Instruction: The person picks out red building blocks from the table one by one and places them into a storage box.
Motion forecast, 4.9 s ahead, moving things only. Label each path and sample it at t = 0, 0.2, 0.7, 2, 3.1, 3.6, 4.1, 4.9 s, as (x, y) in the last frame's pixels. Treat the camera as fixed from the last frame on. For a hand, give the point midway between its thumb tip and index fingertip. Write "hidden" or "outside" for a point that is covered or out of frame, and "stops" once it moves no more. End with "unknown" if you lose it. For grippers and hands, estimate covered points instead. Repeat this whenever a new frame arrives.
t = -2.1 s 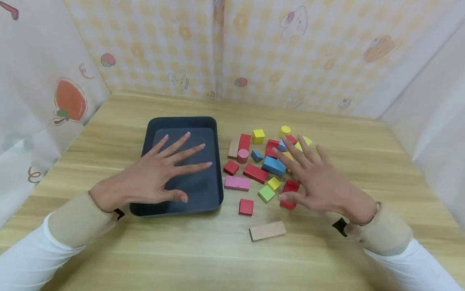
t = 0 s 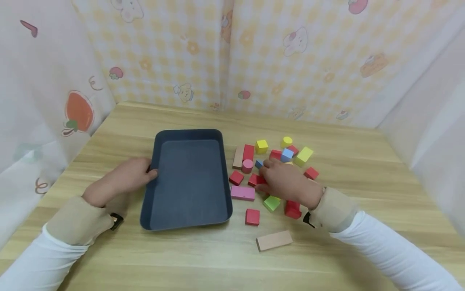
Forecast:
red rectangular block: (258, 182) (258, 182) (258, 182) (239, 154) (208, 145) (198, 146) (193, 151) (183, 150)
dark gray storage tray: (187, 179) (187, 179) (185, 180) (188, 187) stops
left hand: (149, 174) (152, 172) (148, 176) (152, 181) stops
right hand: (260, 187) (259, 188) (260, 187) (241, 159) (210, 148) (199, 148) (194, 152) (184, 150)

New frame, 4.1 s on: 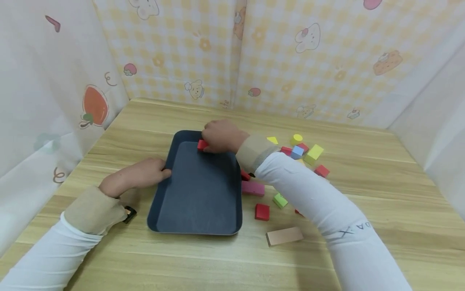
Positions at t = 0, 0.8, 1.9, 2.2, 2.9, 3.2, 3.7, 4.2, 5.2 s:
red rectangular block: (204, 145) (195, 144) (189, 147) (189, 147) (194, 147) stops
right hand: (205, 147) (195, 145) (189, 148) (189, 145) (215, 128) (227, 126) (244, 139) (255, 145) (257, 157)

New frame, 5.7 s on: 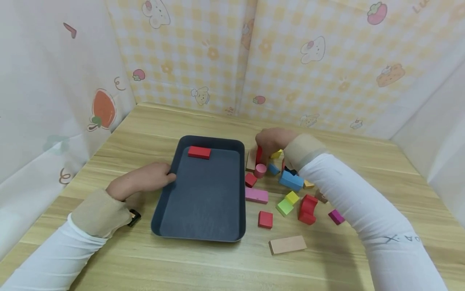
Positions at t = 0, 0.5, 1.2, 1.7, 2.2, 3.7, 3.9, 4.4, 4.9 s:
red rectangular block: (259, 154) (256, 144) (242, 134) (235, 139) (224, 149) (216, 159) stops
right hand: (261, 162) (258, 149) (243, 140) (235, 145) (224, 154) (217, 164) (217, 164) (229, 149) (252, 140)

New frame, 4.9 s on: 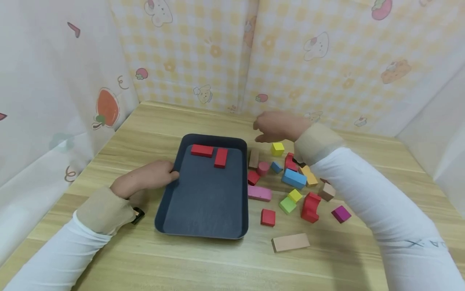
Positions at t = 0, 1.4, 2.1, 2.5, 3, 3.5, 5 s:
red arch block: (291, 162) (291, 162) (292, 161) (291, 160) (290, 158) (283, 150) (242, 146)
right hand: (254, 138) (291, 161) (294, 166) (292, 165) (292, 163) (283, 155) (243, 151)

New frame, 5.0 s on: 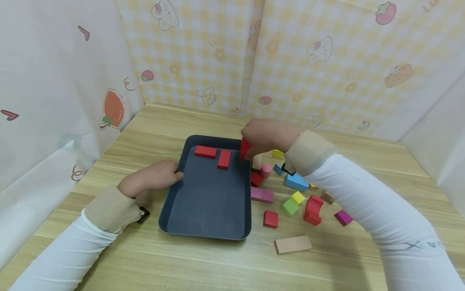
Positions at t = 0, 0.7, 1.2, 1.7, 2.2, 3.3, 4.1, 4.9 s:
red arch block: (246, 148) (238, 159) (238, 161) (238, 161) (239, 161) (237, 165) stops
right hand: (247, 153) (239, 164) (240, 166) (240, 164) (236, 159) (255, 160) (254, 180) (254, 184)

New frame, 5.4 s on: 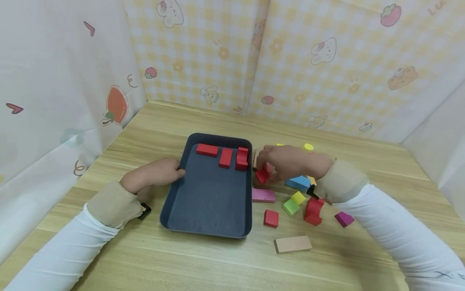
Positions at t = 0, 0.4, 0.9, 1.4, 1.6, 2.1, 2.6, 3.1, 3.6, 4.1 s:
small red square block: (262, 175) (258, 163) (226, 160) (206, 157) (202, 156) (195, 157) stops
right hand: (261, 179) (256, 166) (224, 160) (203, 159) (199, 159) (193, 160) (194, 162) (199, 159) (212, 160) (237, 173)

